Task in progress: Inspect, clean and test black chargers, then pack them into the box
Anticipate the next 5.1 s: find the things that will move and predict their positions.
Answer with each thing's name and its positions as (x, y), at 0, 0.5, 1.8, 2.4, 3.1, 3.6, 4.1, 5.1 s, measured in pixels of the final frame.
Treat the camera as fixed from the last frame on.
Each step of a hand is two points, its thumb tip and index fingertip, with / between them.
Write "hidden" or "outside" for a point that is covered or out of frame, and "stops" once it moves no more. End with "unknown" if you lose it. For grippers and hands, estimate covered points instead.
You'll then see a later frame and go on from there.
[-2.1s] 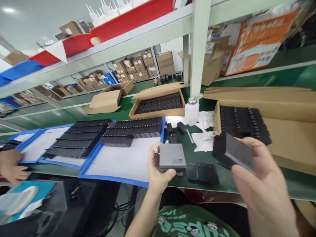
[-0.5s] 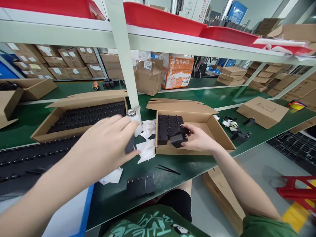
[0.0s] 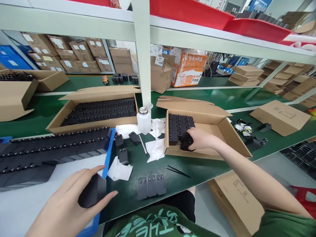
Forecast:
black charger: (93, 191) (110, 186) (108, 192) (118, 193) stops
small bunch of black chargers: (186, 141) (187, 144) (197, 142) stops
bunch of three black chargers: (152, 186) (152, 186) (152, 186) (151, 186) (123, 185) (127, 192) (118, 195) (200, 143)
left hand: (113, 189)/(105, 167) (122, 182)/(113, 172) (86, 190)/(117, 177) (164, 199)/(162, 169) (97, 168)/(133, 163) (104, 172)/(136, 165) (107, 170)/(123, 169) unknown
right hand: (184, 142)/(185, 138) (187, 149)/(185, 141) (152, 197)/(148, 173) (169, 197)/(171, 163) (169, 199)/(169, 166) (153, 169)/(151, 144) (153, 186)/(148, 163) (195, 149)/(196, 118)

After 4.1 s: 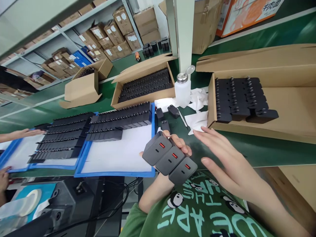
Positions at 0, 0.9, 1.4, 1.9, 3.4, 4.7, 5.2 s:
black charger: (166, 155) (166, 155) (166, 155) (166, 155) (161, 158) (140, 163) (135, 162)
bunch of three black chargers: (170, 159) outside (287, 87) (266, 88) stops
black tweezers: (225, 146) (225, 146) (225, 146) (225, 146) (217, 146) hidden (215, 147)
right hand: (203, 158)/(195, 134) (271, 123)/(292, 68) (272, 88)/(271, 80) unknown

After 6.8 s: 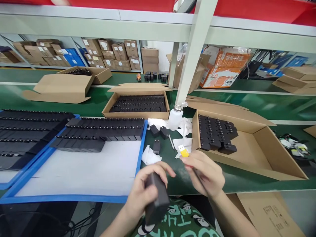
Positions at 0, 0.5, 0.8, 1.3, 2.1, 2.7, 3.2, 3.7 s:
black charger: (157, 197) (147, 186) (146, 182) (146, 183) (148, 182) (152, 180) (150, 176) (151, 177)
USB test cable with yellow plug: (185, 154) (190, 171) (183, 172) (172, 176) (176, 176) (161, 180) (163, 178) (163, 176)
left hand: (156, 191)/(167, 184) (142, 165)/(155, 169) (142, 158)/(154, 165) (140, 159)/(153, 166) (141, 157)/(154, 165) (144, 157)/(154, 163) (144, 162)/(149, 162) (146, 165)/(150, 165)
right hand: (188, 167)/(181, 163) (197, 172)/(193, 173) (192, 173)/(186, 174) (183, 179)/(175, 181) (186, 180)/(179, 180) (174, 187)/(163, 182) (175, 186)/(163, 180) (173, 184)/(163, 178)

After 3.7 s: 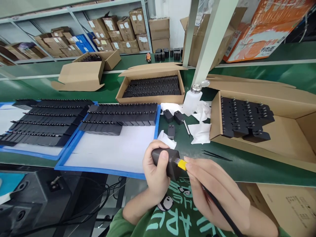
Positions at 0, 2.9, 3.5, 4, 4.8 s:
black charger: (168, 163) (164, 169) (161, 167) (171, 178) (183, 191)
USB test cable with yellow plug: (183, 165) (183, 173) (179, 168) (197, 182) (208, 190)
left hand: (163, 151)/(167, 151) (161, 167)/(163, 159) (160, 162)/(161, 156) (192, 202)/(176, 160) (200, 210)/(194, 176)
right hand: (194, 173)/(184, 168) (195, 176)/(184, 176) (189, 168)/(181, 169) (199, 186)/(194, 177) (217, 193)/(214, 191)

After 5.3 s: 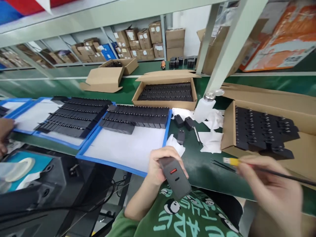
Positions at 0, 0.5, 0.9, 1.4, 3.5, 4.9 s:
black charger: (175, 177) (174, 182) (178, 179) (262, 179) hidden hidden
USB test cable with yellow plug: (235, 162) (191, 153) (193, 154) (195, 154) (190, 151) (190, 151)
row of six black chargers: (117, 126) (117, 126) (117, 126) (117, 126) (121, 127) (204, 170)
left hand: (158, 178)/(179, 161) (155, 183)/(180, 166) (160, 174)/(184, 164) (198, 158)/(196, 154) (104, 117)/(101, 115) (189, 175)/(185, 151)
right hand: (238, 163)/(240, 163) (193, 153)/(191, 156) (187, 192)/(188, 155) (255, 189)/(270, 158) (172, 140)/(170, 122) (221, 185)/(227, 154)

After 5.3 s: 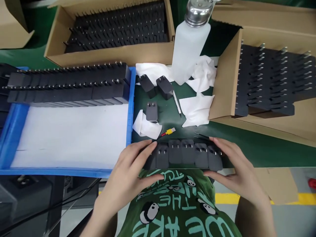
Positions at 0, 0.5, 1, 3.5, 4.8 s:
left hand: (160, 172)/(157, 143) (174, 161)/(177, 142) (154, 166)/(152, 137) (145, 166)/(138, 141) (151, 168)/(156, 172)
right hand: (205, 168)/(214, 140) (195, 166)/(191, 139) (216, 175)/(229, 139) (226, 160)/(260, 152) (221, 142)/(215, 135)

